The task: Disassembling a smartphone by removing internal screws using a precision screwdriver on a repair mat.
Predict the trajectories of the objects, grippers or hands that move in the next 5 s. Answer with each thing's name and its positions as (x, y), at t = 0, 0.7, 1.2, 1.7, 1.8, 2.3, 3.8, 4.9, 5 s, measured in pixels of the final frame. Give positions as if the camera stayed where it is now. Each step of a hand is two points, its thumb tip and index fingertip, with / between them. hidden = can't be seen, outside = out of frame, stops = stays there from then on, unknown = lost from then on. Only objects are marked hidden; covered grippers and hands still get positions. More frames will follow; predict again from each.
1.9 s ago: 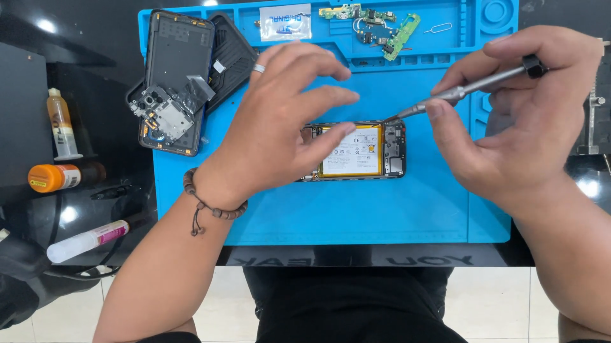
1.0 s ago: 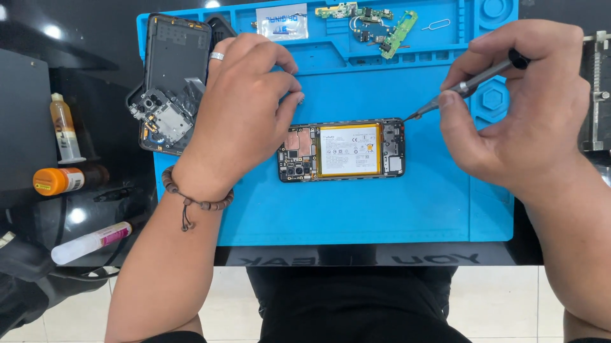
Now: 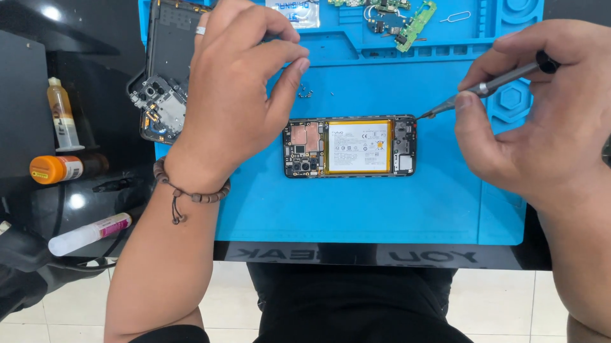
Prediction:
gray precision screwdriver: (487, 89) (485, 90) (480, 92) (469, 108) (465, 110) (461, 111) (470, 100) (470, 106) (467, 106)
left hand: (308, 59)/(305, 54) (326, 96)/(336, 82) (329, 94)/(323, 89) (318, 80)/(316, 78) (324, 87)/(320, 83) (335, 95)/(327, 87) (342, 105)/(334, 94) (335, 100)/(328, 88) (336, 99)/(328, 88)
right hand: (461, 90)/(507, 43) (458, 95)/(505, 47) (453, 99)/(502, 51) (431, 123)/(471, 87) (430, 126)/(466, 93) (448, 126)/(454, 88) (440, 118)/(475, 68) (440, 111)/(475, 90) (449, 113)/(470, 87)

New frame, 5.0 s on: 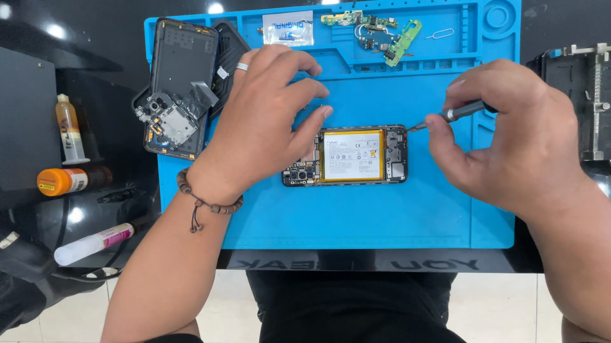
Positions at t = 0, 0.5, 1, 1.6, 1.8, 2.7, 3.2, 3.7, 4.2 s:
left hand: (330, 110)/(322, 100) (309, 94)/(310, 87) (309, 97)/(307, 87) (317, 99)/(309, 90) stops
right hand: (436, 121)/(453, 97) (418, 121)/(466, 91) (440, 124)/(456, 84) (439, 125)/(455, 97) (433, 131)/(453, 91) (421, 128)/(460, 96) (443, 123)/(472, 83) (435, 111)/(479, 79) (426, 127)/(457, 81)

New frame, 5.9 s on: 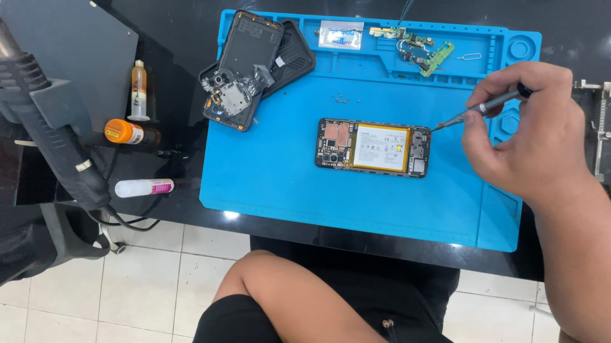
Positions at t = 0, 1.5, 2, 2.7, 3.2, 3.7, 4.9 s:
right hand: (472, 112)/(501, 82) (467, 109)/(513, 84) (459, 124)/(497, 90) (473, 125)/(491, 89) (461, 115)/(485, 96) (451, 119)/(506, 83) (466, 121)/(477, 103)

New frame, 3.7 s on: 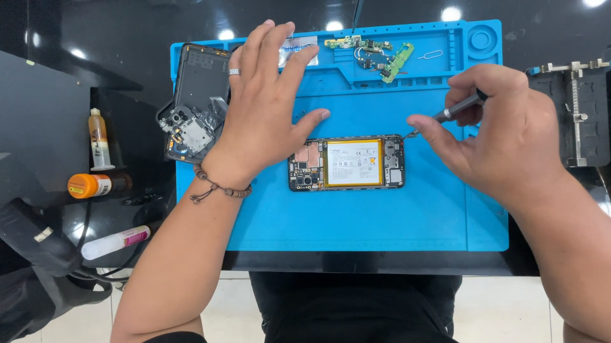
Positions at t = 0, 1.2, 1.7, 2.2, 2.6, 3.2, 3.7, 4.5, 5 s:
left hand: (327, 112)/(315, 53) (313, 95)/(302, 66) (304, 89)/(290, 70) (306, 91)/(292, 69) (306, 92)/(293, 68) stops
right hand: (416, 126)/(464, 84) (431, 127)/(439, 107) (419, 124)/(461, 87) (436, 134)/(435, 105) (424, 125)/(451, 89) (417, 131)/(451, 88) (438, 132)/(432, 108) (438, 131)/(446, 93) (431, 126)/(454, 87)

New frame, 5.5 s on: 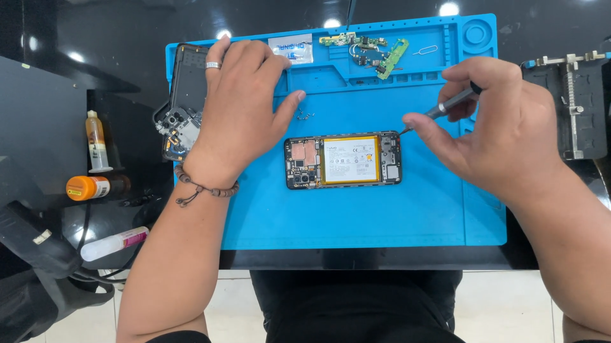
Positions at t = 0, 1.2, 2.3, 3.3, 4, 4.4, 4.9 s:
right hand: (412, 122)/(456, 77) (429, 127)/(430, 105) (412, 131)/(444, 92) (410, 124)/(456, 80) (417, 130)/(442, 88) (420, 122)/(441, 97) (409, 135)/(440, 95)

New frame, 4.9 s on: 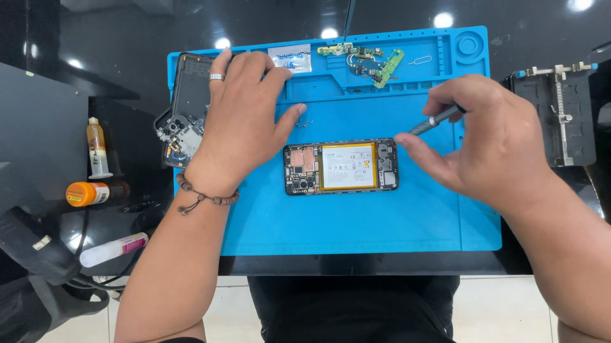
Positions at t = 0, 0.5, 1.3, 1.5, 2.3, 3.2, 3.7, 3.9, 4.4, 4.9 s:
right hand: (405, 141)/(434, 103) (422, 137)/(419, 114) (423, 136)/(422, 114) (422, 138)/(426, 104) (424, 140)/(429, 105) (421, 139)/(438, 99) (418, 133)/(426, 114) (428, 138)/(437, 101) (414, 129)/(435, 109) (407, 138)/(436, 103)

